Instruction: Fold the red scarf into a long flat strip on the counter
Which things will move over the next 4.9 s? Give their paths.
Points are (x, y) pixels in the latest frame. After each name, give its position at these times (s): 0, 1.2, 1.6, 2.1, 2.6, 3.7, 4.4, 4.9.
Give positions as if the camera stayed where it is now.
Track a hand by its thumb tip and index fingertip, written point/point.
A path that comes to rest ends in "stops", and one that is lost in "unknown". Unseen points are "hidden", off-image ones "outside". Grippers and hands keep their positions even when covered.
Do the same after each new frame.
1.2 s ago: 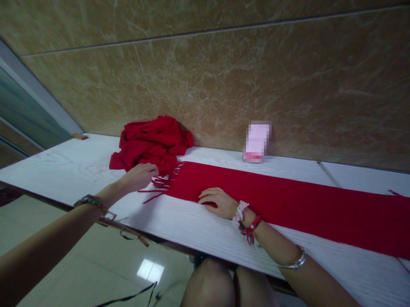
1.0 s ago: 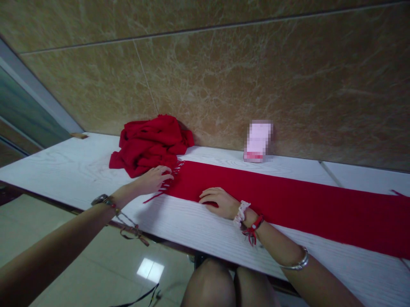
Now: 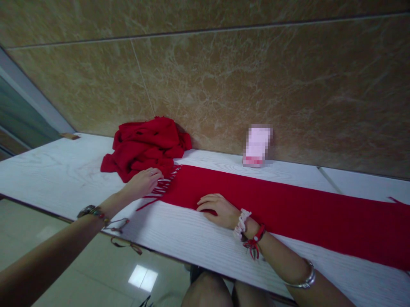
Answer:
long red fringed scarf: (288, 210) (286, 210) (287, 209) (290, 209) (289, 211) (293, 212) (306, 216) (298, 214)
left hand: (157, 180)/(162, 181) (160, 175)/(161, 176) (156, 166)/(159, 166) (179, 159)/(175, 164) (172, 166)/(171, 166) (195, 179)/(197, 171) (210, 190)/(209, 176) (189, 181)/(193, 179)
right hand: (203, 214)/(195, 214) (203, 214)/(196, 214) (203, 213)/(196, 214) (203, 213)/(196, 213) (203, 213)/(196, 213) (220, 187)/(216, 180) (354, 216)/(351, 203) (306, 201)/(302, 188)

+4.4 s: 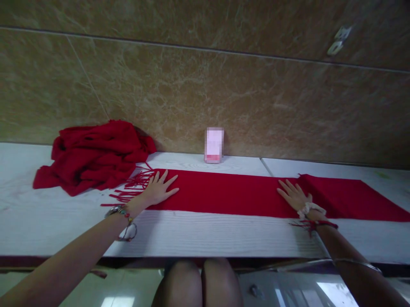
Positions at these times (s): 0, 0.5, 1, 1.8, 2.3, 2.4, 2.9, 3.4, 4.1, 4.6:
long red fringed scarf: (250, 195) (244, 194) (238, 193) (230, 192) (232, 193) stops
left hand: (175, 189)/(174, 176) (153, 183)/(157, 181) (158, 180)/(158, 181) (158, 183)/(163, 177) (154, 178)/(163, 172) (156, 177)/(164, 173) (160, 171)/(164, 169) (160, 172)/(164, 167) (158, 171)/(164, 168) (157, 171)/(162, 166)
right hand: (278, 189)/(278, 181) (250, 184)/(248, 175) (171, 198)/(169, 186) (185, 181)/(178, 176) (192, 174)/(188, 172) (190, 176)/(184, 169) (187, 169)/(183, 169) (183, 172)/(172, 168) (184, 174)/(174, 171) (183, 176)/(174, 171)

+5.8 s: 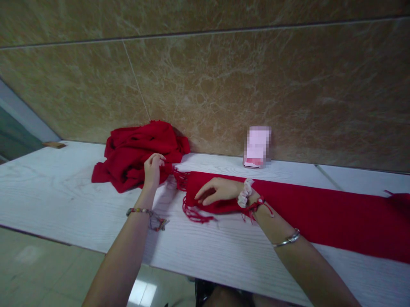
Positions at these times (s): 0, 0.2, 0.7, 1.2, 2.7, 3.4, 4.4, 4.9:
long red fringed scarf: (293, 211) (292, 212) (295, 214) (294, 213) (297, 213) (299, 216) stops
left hand: (163, 159)/(167, 162) (173, 164)/(175, 166) (175, 183)/(180, 184) (176, 196)/(183, 196) (181, 204)/(181, 206) (184, 199)/(183, 205) (180, 197)/(188, 181) (180, 174)/(186, 176)
right hand: (208, 194)/(199, 193) (203, 193)/(196, 190) (211, 193)/(211, 179) (208, 210)/(200, 196) (200, 217)/(198, 208) (200, 209)/(199, 211) (204, 199)/(201, 200) (210, 190)/(207, 188)

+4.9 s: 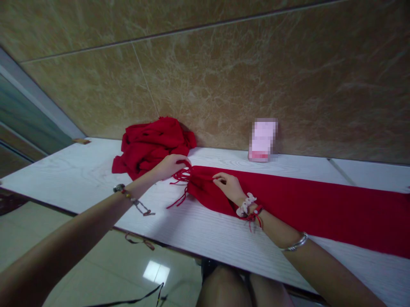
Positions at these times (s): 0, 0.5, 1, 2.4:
left hand: (186, 166)/(191, 167) (192, 190)/(195, 172) (174, 167)/(182, 163) (173, 168)/(183, 164)
right hand: (213, 181)/(211, 180) (213, 183)/(209, 183) (217, 182)/(213, 180) (205, 197)/(195, 190)

